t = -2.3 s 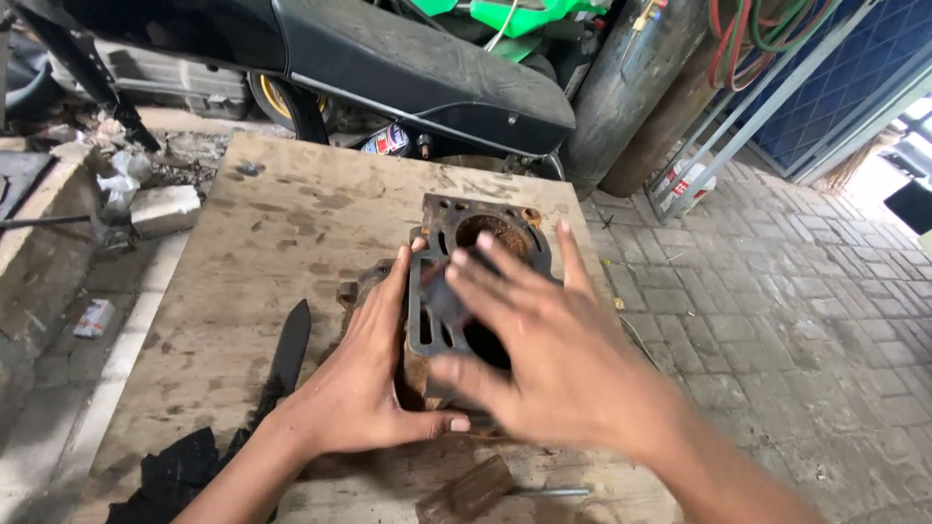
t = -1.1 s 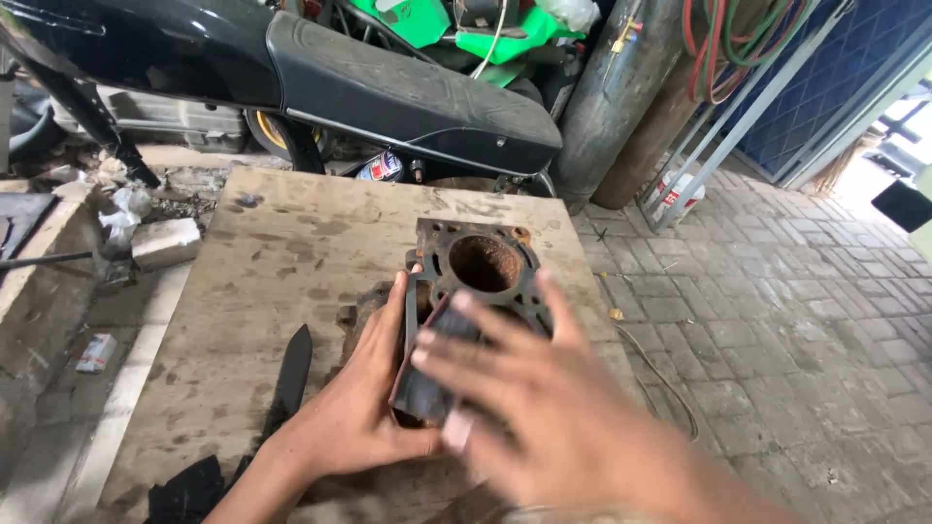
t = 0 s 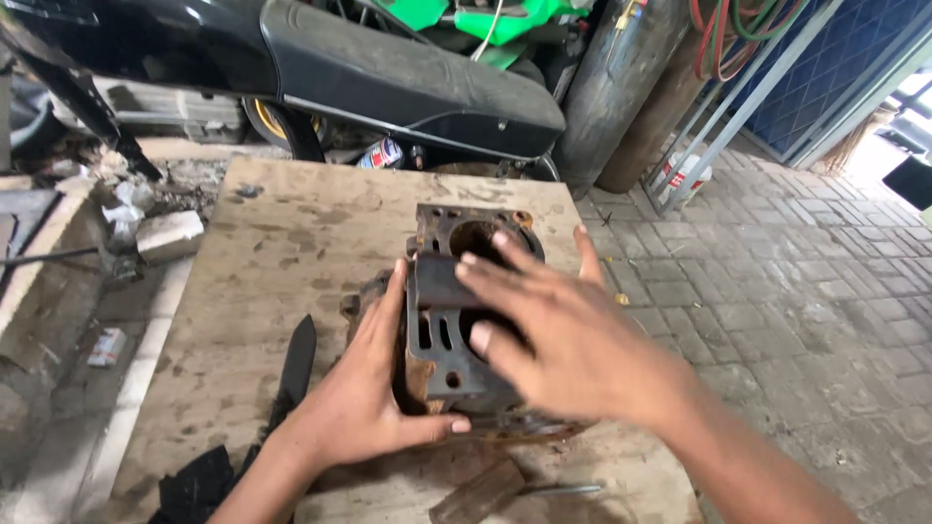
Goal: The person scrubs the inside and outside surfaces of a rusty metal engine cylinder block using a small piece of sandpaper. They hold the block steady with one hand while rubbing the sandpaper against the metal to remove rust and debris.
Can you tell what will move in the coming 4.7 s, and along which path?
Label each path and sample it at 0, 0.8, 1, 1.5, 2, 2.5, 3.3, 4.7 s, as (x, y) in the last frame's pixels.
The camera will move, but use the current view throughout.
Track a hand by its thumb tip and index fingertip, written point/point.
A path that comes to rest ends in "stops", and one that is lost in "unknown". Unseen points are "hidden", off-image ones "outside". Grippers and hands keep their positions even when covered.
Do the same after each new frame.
dark folded sandpaper: (454, 282) (433, 372) (438, 345) (455, 298) (445, 330) (420, 365) (454, 405) (412, 376)
left hand: (464, 428)/(393, 261) (459, 426)/(406, 272) (458, 422)/(404, 268) (465, 430)/(396, 264) (464, 424)/(395, 259) (452, 424)/(445, 306) (457, 426)/(396, 264) (457, 425)/(463, 319)
right hand: (477, 332)/(456, 267) (475, 419)/(421, 350) (473, 412)/(420, 312) (485, 348)/(457, 282) (493, 368)/(441, 306) (461, 427)/(421, 346) (512, 477)/(462, 383) (461, 443)/(427, 346)

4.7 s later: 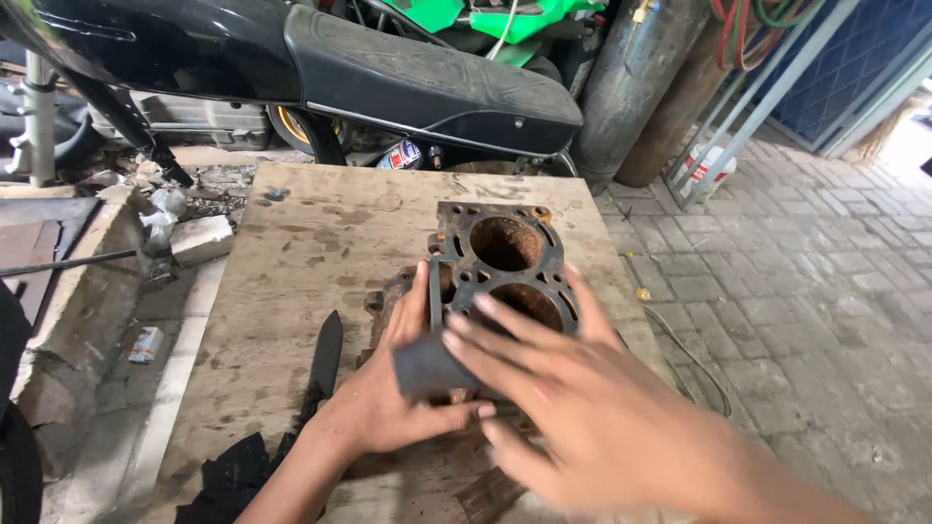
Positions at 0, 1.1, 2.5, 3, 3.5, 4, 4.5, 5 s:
dark folded sandpaper: (437, 364) (477, 389) (409, 321) (405, 290) (405, 333) (421, 284) (432, 251) (437, 234)
left hand: (480, 413)/(484, 312) (478, 412)/(478, 316) (468, 415)/(417, 274) (471, 412)/(455, 297) (479, 402)/(460, 287) (474, 409)/(455, 330) (487, 411)/(425, 272) (489, 410)/(429, 273)
right hand: (485, 427)/(451, 335) (527, 481)/(496, 370) (404, 401)/(411, 297) (399, 372)/(417, 277) (399, 442)/(414, 308) (413, 347)/(420, 267) (434, 296)/(439, 240) (419, 278)/(445, 224)

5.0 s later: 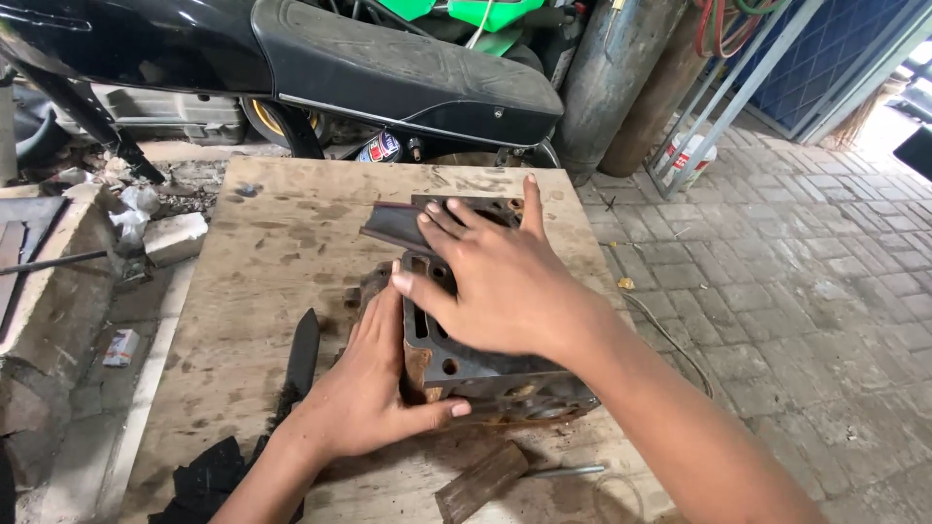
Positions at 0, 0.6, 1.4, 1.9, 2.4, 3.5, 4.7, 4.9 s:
dark folded sandpaper: (408, 229) (392, 270) (414, 256) (397, 251) (397, 231) (386, 193) (409, 194) (451, 193)
left hand: (468, 408)/(404, 269) (468, 402)/(428, 286) (465, 414)/(400, 269) stops
right hand: (388, 275)/(418, 217) (395, 325)/(404, 268) (401, 336)/(420, 258) (383, 314)/(408, 250) (388, 264)/(408, 222) (397, 207)/(405, 209) (418, 212)/(418, 203) (474, 203)/(476, 197)

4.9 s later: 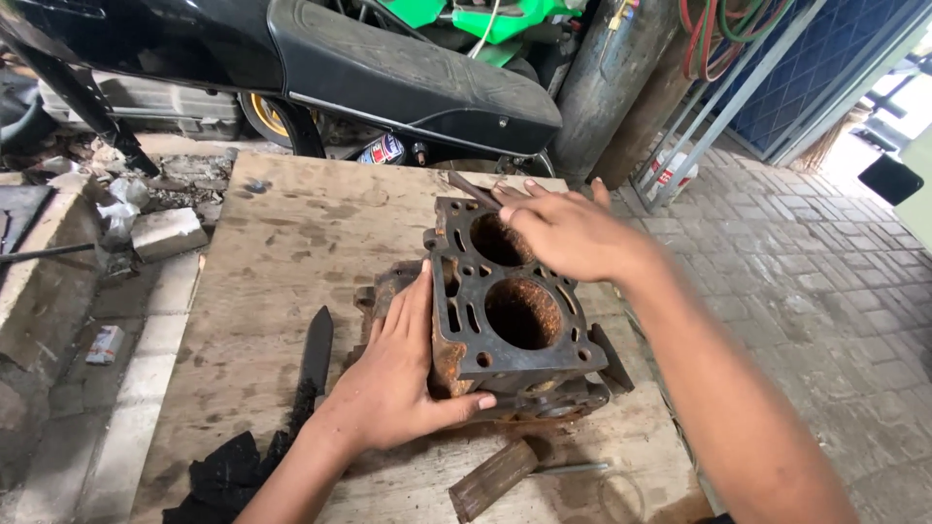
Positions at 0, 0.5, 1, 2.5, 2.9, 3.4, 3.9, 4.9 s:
dark folded sandpaper: (479, 194) (470, 193) (483, 189) (463, 186) (469, 188) (467, 190) (483, 198) (505, 173)
right hand: (505, 203)/(499, 199) (476, 214)/(476, 208) (488, 209)/(490, 200) (473, 198)/(470, 189) (488, 212)/(484, 200) (480, 213)/(479, 192) (498, 225)/(491, 206) (539, 174)/(515, 163)

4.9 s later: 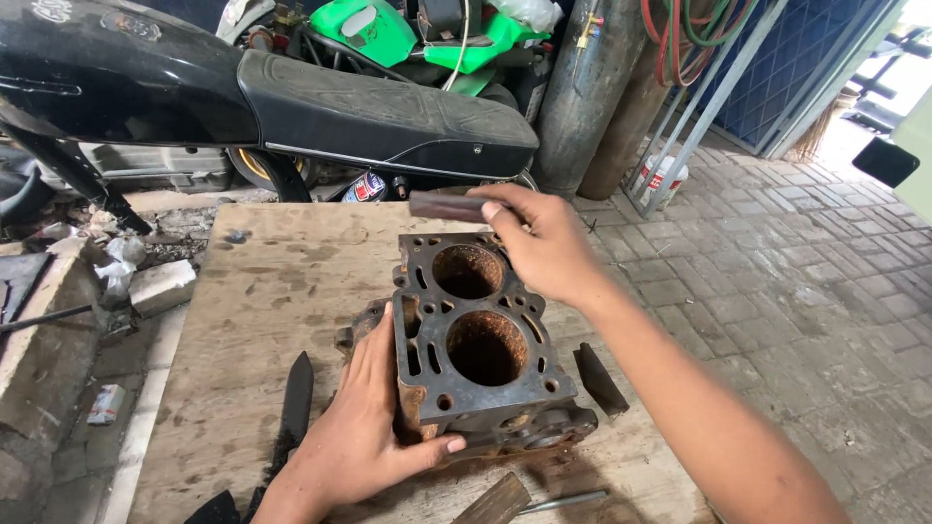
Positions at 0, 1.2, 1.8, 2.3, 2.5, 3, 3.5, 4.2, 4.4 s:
dark folded sandpaper: (457, 208) (438, 237) (389, 250) (416, 241) (521, 226) (498, 264) (524, 265) (504, 279) (490, 306)
right hand: (489, 206)/(467, 197) (457, 255)/(447, 230) (422, 267)/(398, 244) (438, 262)/(417, 234) (541, 233)/(518, 218) (519, 278)/(502, 250) (523, 282)/(528, 274) (515, 280)/(497, 275) (498, 307)/(484, 296)

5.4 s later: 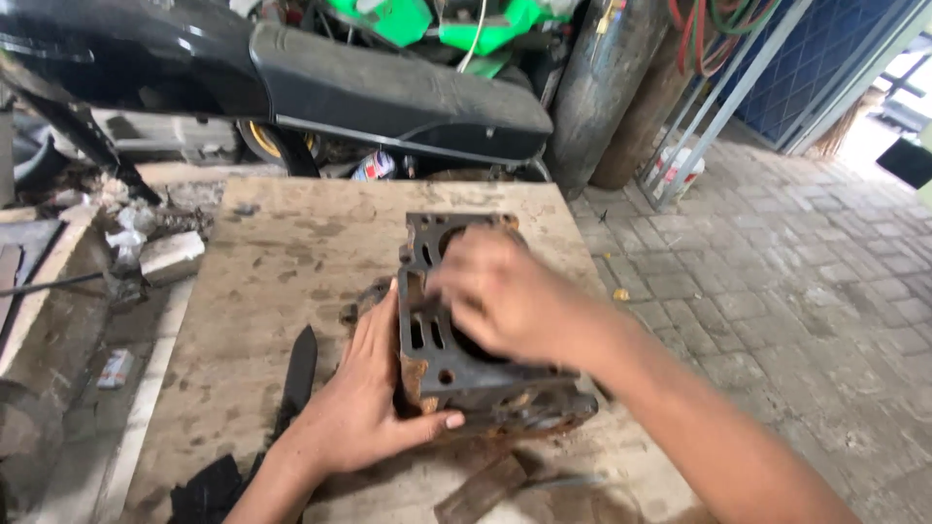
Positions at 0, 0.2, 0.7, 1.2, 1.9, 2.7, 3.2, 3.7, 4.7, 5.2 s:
dark folded sandpaper: (434, 301) (414, 337) (424, 286) (424, 344) (422, 288) (441, 256) (390, 297) (377, 277) (417, 355) (429, 344)
right hand: (449, 303)/(428, 287) (431, 342)/(414, 328) (442, 296)/(426, 281) (436, 339)/(422, 335) (442, 299)/(422, 280) (451, 250)/(437, 247) (408, 312)/(393, 301) (397, 282)/(381, 263) (441, 369)/(420, 350) (443, 361)/(432, 356)

